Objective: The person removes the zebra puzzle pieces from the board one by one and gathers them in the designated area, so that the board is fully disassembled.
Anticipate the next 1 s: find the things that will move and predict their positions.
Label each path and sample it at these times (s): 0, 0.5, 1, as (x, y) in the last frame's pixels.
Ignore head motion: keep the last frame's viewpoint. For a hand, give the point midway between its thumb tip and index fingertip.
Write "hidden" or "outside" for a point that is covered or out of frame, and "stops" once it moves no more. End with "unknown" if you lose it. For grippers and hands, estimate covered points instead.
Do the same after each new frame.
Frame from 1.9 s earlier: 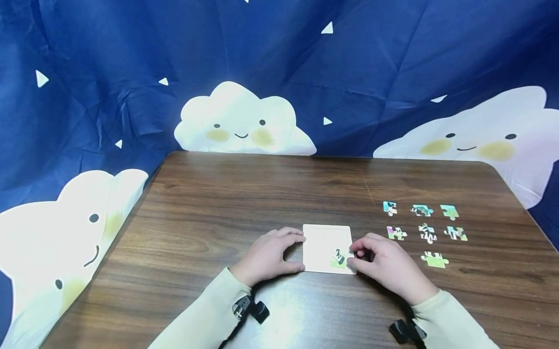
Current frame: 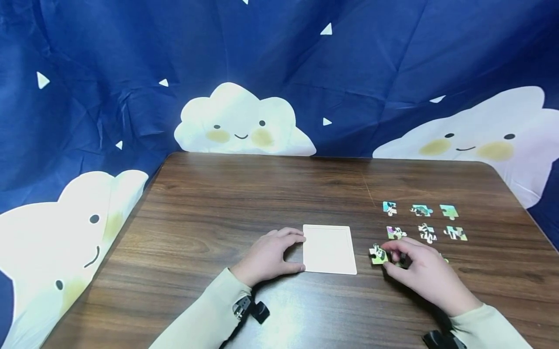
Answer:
zebra puzzle piece with green grass: (378, 255) (419, 256) hidden
right hand: (389, 257) (431, 258) unknown

